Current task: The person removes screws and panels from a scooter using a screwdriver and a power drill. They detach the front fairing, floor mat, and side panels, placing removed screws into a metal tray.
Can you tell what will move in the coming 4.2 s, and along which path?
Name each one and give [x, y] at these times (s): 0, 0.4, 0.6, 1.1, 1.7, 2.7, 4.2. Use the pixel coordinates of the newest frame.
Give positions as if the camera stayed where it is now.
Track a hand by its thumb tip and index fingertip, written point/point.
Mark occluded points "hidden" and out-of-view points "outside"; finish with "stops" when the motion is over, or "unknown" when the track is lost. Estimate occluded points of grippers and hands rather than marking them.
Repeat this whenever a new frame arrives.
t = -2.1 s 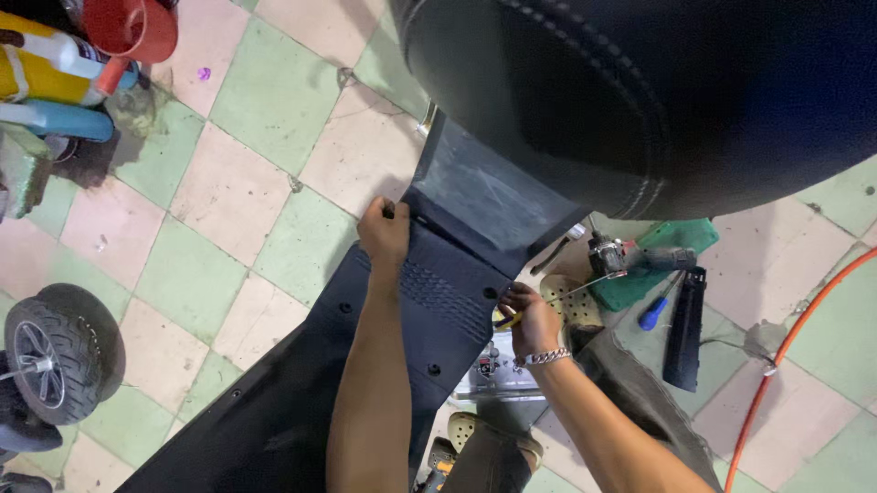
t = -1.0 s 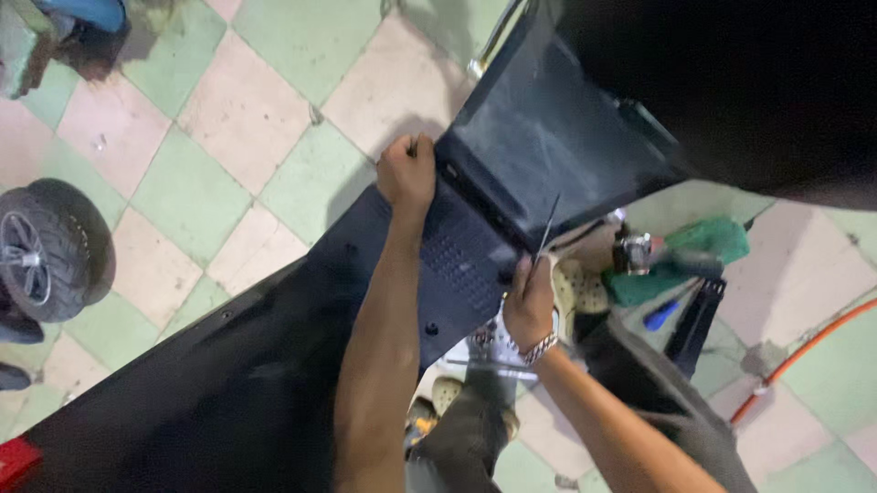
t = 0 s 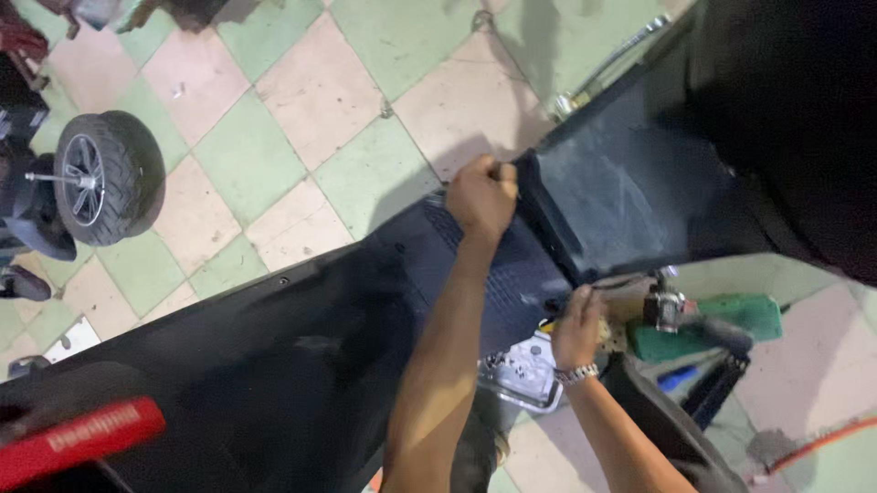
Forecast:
ribbed dark floor panel: [480, 274] [476, 267] [483, 268] [481, 280] [502, 246] [700, 470] [781, 386]
yellow-handled screwdriver: [562, 319] [586, 292] [583, 298] [579, 305] [619, 323] [749, 461] [503, 430]
gray and red cordless drill: [676, 312] [676, 312] [676, 312] [676, 312] [676, 312] [676, 312] [675, 274]
left hand: [509, 159]/[500, 171] [521, 176]/[488, 177] [527, 173]/[492, 192] [515, 183]/[490, 195] [578, 111]/[532, 126] [573, 400]/[577, 413] [506, 408]/[504, 407]
right hand: [578, 287]/[568, 291] [571, 284]/[574, 293] [564, 288]/[583, 299] [561, 300]/[579, 309] [621, 287]/[608, 311] [759, 465]/[761, 455] [683, 302]/[692, 269]

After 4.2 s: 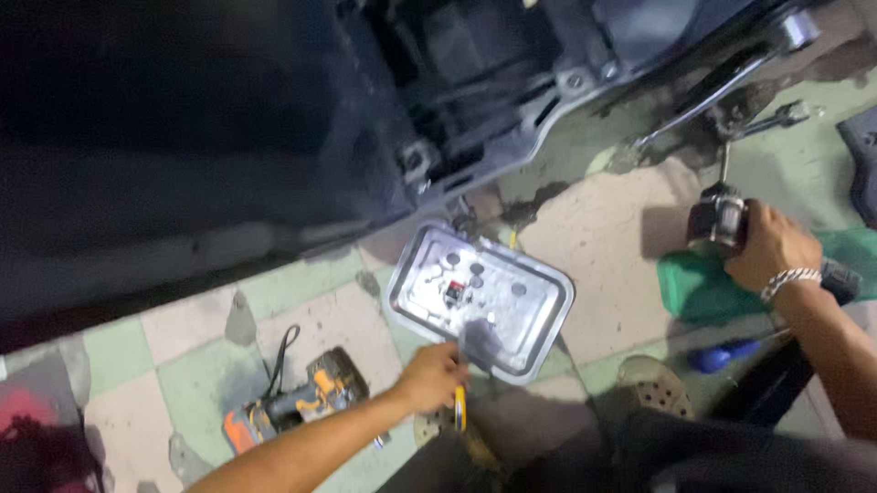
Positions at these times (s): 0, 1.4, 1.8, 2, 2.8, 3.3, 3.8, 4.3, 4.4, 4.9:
yellow-handled screwdriver: [459, 401] [514, 307] stops
gray and red cordless drill: [722, 223] [606, 135] [357, 73] [320, 15] outside outside outside outside outside outside
black plastic side panel: [507, 153] [507, 153] [507, 153] [507, 153] [507, 153] [549, 99] [550, 109] [549, 112] [550, 113] [560, 94]
left hand: [469, 366]/[466, 367] [460, 181]/[429, 156] [448, 187]/[430, 166] [446, 189]/[430, 161] [459, 163]/[445, 153] [548, 119]/[522, 110] [565, 129]/[528, 114] [566, 129]/[530, 111] [565, 130]/[530, 112] [594, 107]/[561, 73]
right hand: [732, 256]/[749, 210] [627, 218]/[622, 149] [509, 50]/[474, 26] [489, 48]/[462, 20] [644, 72]/[631, 8] [837, 60]/[875, 43] [853, 53]/outside [841, 50]/[873, 31] [858, 39]/outside outside

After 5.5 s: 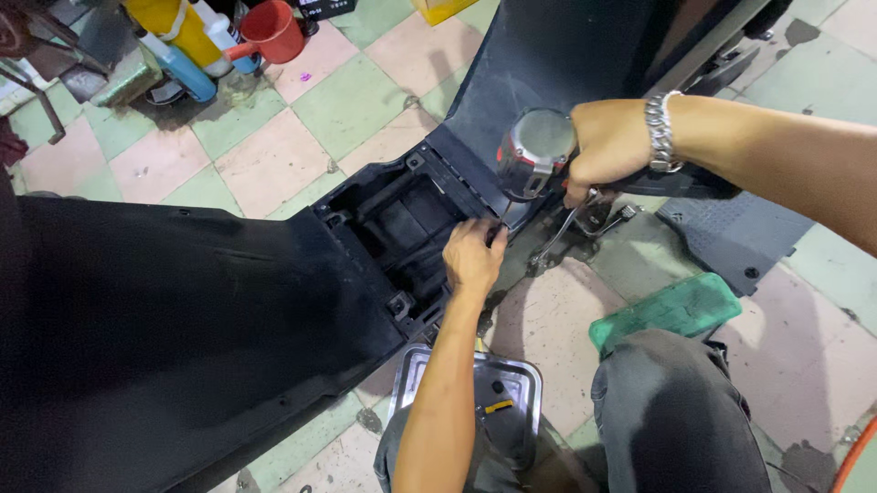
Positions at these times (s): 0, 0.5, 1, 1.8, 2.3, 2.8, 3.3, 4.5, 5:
gray and red cordless drill: [536, 153] [657, 270] [549, 356] [559, 358] stops
left hand: [505, 230]/[495, 226] [502, 219]/[487, 217] [490, 210]/[477, 205] [489, 211]/[481, 205] [492, 212]/[482, 200] [495, 211]/[489, 206] [492, 212]/[487, 210] [502, 205]/[491, 210] [493, 378]/[482, 380]
right hand: [572, 205]/[589, 192] [642, 302]/[638, 266] [563, 362]/[553, 324] [545, 310]/[534, 267] [552, 367]/[516, 348] [557, 338]/[525, 321] [547, 335]/[512, 308] [510, 322]/[484, 309] [495, 275]/[486, 254]

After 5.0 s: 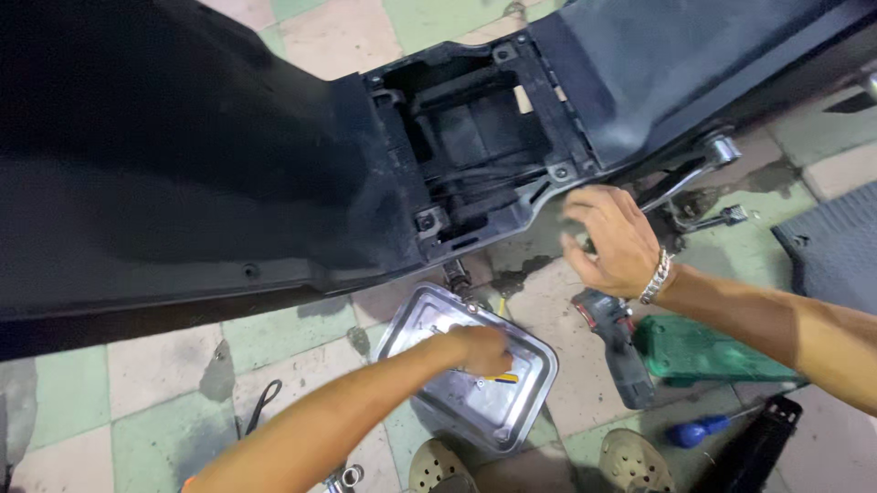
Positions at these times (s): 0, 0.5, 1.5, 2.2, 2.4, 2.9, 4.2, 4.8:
gray and red cordless drill: [610, 329] [610, 329] [610, 329] [610, 329] [610, 329] [607, 316] [492, 453] [474, 438]
black plastic side panel: [510, 222] [511, 205] [625, 338] [698, 332] [693, 317] stops
left hand: [512, 361]/[497, 358] [471, 363]/[467, 351] [450, 375]/[443, 361] [449, 388]/[441, 378] [439, 396]/[432, 386] [451, 390]/[447, 377] [444, 318]/[451, 323] [444, 314]/[454, 323]
right hand: [563, 245]/[561, 216] [459, 269]/[466, 233] [565, 305]/[579, 284] [656, 264]/[677, 260] [615, 316]/[635, 288] [591, 349]/[618, 285] [465, 439]/[499, 402] [498, 424]/[503, 391]

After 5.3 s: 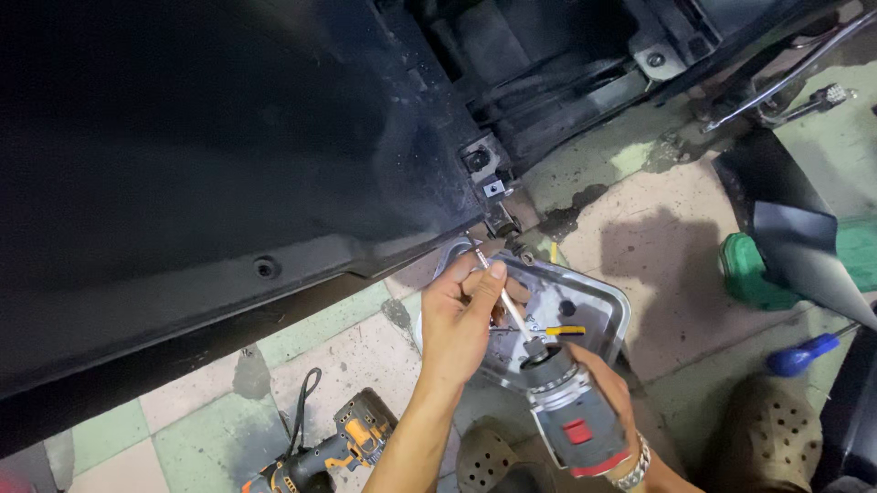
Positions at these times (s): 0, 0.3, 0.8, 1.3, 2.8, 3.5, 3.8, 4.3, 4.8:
yellow-handled screwdriver: [560, 330] [560, 330] [560, 330] [560, 330] outside hidden outside outside outside
gray and red cordless drill: [571, 411] [574, 415] [580, 435] [622, 376] hidden hidden hidden hidden outside
metal tray of screws: [534, 318] [534, 318] [534, 318] [534, 318] outside hidden outside outside outside
left hand: [497, 267]/[507, 268] [475, 261]/[483, 251] [465, 245]/[472, 241] [480, 333]/[473, 321] outside outside outside outside outside
right hand: [552, 396]/[564, 351] [549, 402]/[567, 356] [559, 409]/[578, 371] [601, 378]/[644, 337] unknown

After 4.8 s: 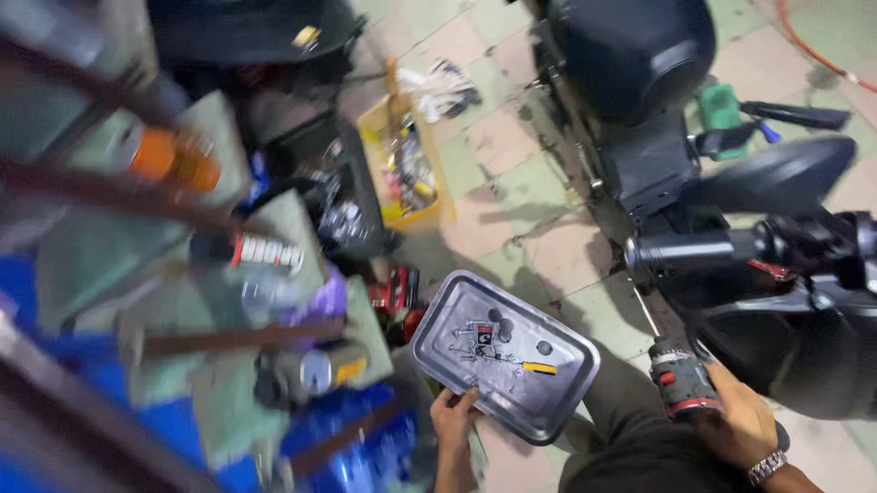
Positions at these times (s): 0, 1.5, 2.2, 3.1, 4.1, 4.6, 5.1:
yellow-handled screwdriver: [536, 367] [562, 308] [572, 290] [572, 290] [572, 290] [572, 290] hidden
gray and red cordless drill: [682, 383] [609, 353] [684, 322] [691, 268] [685, 253] [675, 255] [667, 263]
metal tray of screws: [504, 356] [557, 291] [571, 275] [571, 275] [571, 275] [571, 275] hidden
left hand: [474, 391]/[471, 383] [539, 289]/[538, 286] [643, 244]/[654, 256] [643, 244]/[648, 252] [643, 255]/[645, 251] [642, 254]/[647, 253] [639, 262]/[640, 258]
right hand: [690, 404]/[695, 366] [590, 337]/[601, 339] [643, 324]/[660, 327] [660, 291]/[665, 303] [666, 281]/[677, 285] [678, 276]/[688, 273] [665, 283]/[683, 280]

